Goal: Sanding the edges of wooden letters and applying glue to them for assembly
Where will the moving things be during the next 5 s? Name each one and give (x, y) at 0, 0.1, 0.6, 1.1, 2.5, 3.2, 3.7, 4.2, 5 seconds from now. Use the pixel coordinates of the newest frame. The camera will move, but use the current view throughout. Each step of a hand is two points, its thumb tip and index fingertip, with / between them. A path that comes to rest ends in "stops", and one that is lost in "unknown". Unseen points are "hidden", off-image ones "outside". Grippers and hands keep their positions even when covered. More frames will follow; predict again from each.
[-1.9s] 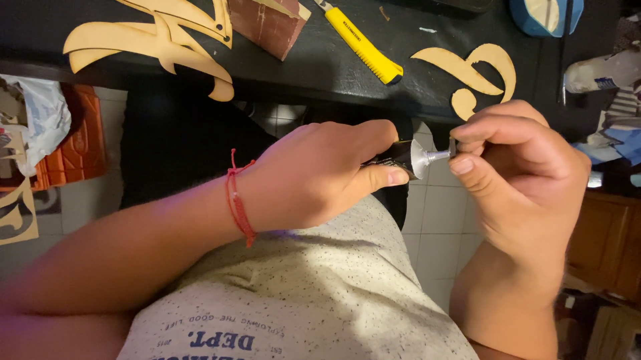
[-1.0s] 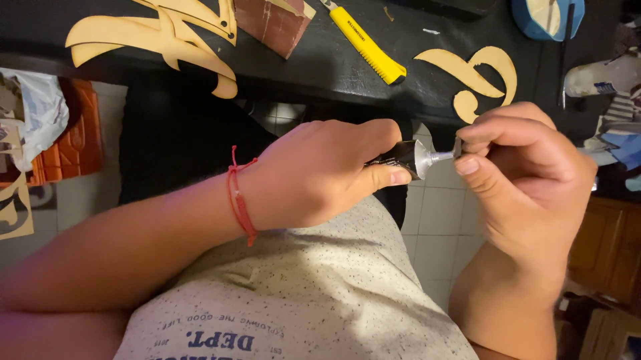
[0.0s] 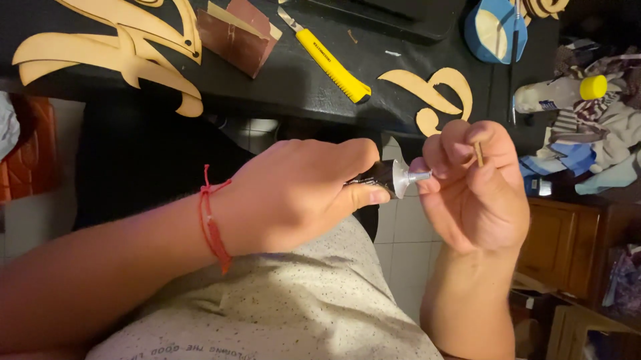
black glue tube: (383, 177) (383, 173) (376, 164) (426, 147) (503, 70) (513, 79) (505, 87) (400, 110) (386, 138)
small wooden piece: (478, 154) (476, 161) (513, 94) (474, 94) (530, 87) (545, 93) (552, 87) (572, 40) (436, 80)
left hand: (379, 198)/(346, 177) (379, 194)/(347, 172) (374, 180)/(346, 164) (423, 165)/(400, 145) (489, 81)/(463, 61) (491, 90)/(476, 64) (488, 95)/(472, 74) (387, 128)/(358, 113) (345, 141)/(351, 142)
right hand: (479, 167)/(475, 147) (479, 169)/(471, 152) (512, 100)/(521, 88) (474, 92)/(476, 87) (546, 86)/(545, 77) (566, 93)/(556, 84) (572, 85)/(563, 79) (577, 41)/(587, 32) (438, 81)/(443, 71)

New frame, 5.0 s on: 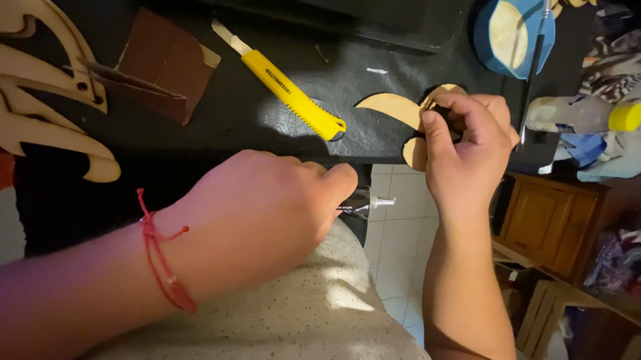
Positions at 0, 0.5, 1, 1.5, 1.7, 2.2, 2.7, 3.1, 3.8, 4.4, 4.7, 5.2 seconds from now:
black glue tube: (357, 203) (350, 197) (348, 210) (331, 242) (316, 255) (273, 254) (304, 189) (359, 218) (386, 247) (389, 245) (393, 248) (399, 253)
small wooden piece: (322, 53) (322, 53) (322, 53) (322, 53) (322, 53) (323, 48) (463, 132) (457, 206) (485, 250) (472, 251) (465, 257) (478, 273)
left hand: (307, 204)/(313, 208) (298, 202)/(307, 204) (288, 215)/(304, 213) (277, 246)/(272, 245) (269, 252)/(259, 251) (223, 248)/(225, 254) (296, 213)/(290, 189) (359, 243)/(352, 222) (387, 273)/(382, 243) (383, 265)/(374, 240) (382, 267)/(363, 247) (387, 273)/(366, 254)
right hand: (429, 113)/(435, 102) (424, 113)/(432, 100) (509, 112)/(518, 96) unknown

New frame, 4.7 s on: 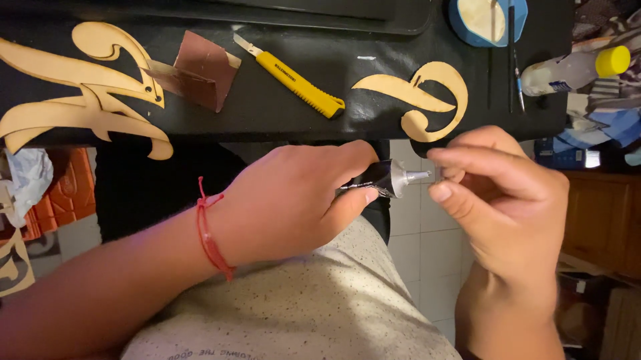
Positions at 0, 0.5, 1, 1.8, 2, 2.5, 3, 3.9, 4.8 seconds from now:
black glue tube: (378, 179) (382, 180) (381, 181) (383, 184) (385, 184) (381, 181) (382, 183) (381, 174) (314, 58)
small wooden piece: (438, 173) (440, 171) (435, 174) (437, 179) (435, 178) (431, 175) (433, 173) (431, 177) (493, 75)
left hand: (369, 194)/(354, 183) (373, 197)/(354, 186) (372, 199)/(351, 185) (370, 201)/(349, 188) (371, 201)/(352, 188) (369, 200)/(349, 184) (369, 201)/(349, 183) (363, 191)/(349, 172) (319, 81)/(321, 59)
right hand: (427, 188)/(437, 154) (433, 190)/(431, 158) (426, 193)/(434, 157) (440, 196)/(429, 169) (438, 196)/(427, 169) (430, 195)/(429, 162) (425, 190)/(437, 153) (425, 191)/(436, 156) (479, 89)/(503, 61)

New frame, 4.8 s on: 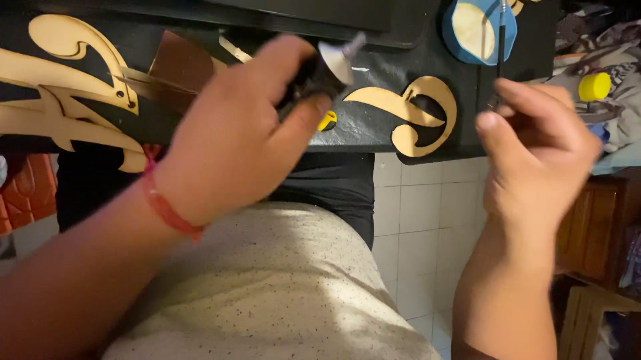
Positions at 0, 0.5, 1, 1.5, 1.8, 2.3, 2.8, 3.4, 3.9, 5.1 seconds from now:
black glue tube: (316, 78) (326, 101) (327, 104) (327, 103) (328, 103) (330, 103) (328, 102) (326, 102) (326, 102) outside
small wooden piece: (494, 103) (409, 92) (410, 91) (410, 95) (408, 95) (406, 93) (412, 91) stops
left hand: (320, 103)/(322, 79) (325, 120)/(320, 106) (323, 122)/(315, 113) (323, 122)/(314, 113) (324, 123)/(313, 114) (327, 121)/(315, 114) (325, 120)/(314, 113) (323, 120)/(312, 113) (322, 120)/(314, 112) outside
right hand: (477, 113)/(502, 88) (406, 101)/(407, 83) (407, 102)/(407, 81) (423, 105)/(407, 88) (419, 101)/(403, 90) (417, 96)/(404, 89) (433, 105)/(417, 92) (429, 99)/(414, 90) (426, 99)/(407, 89) (359, 209)/(391, 231)

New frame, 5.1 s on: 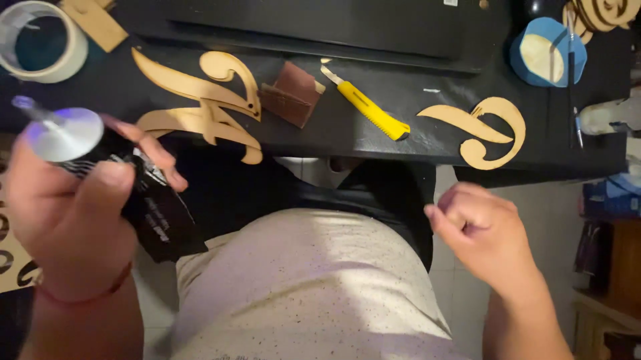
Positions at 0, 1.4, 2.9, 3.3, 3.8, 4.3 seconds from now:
black glue tube: (125, 180) (330, 204) (375, 237) (374, 255) (382, 293) (431, 247)
black glue tube cap: hidden hidden (416, 248) (404, 267) hidden hidden
left hand: (135, 159)/(145, 142) (345, 224)/(344, 203) (369, 252)/(348, 228) (367, 274)/(353, 246) (374, 326)/(364, 291) (418, 262)/(410, 239)
right hand: (429, 209)/(460, 229) (595, 147)/(601, 133) (426, 253)/(414, 236) (410, 272)/(428, 267) (419, 304)/(443, 288) (459, 245)/(462, 266)

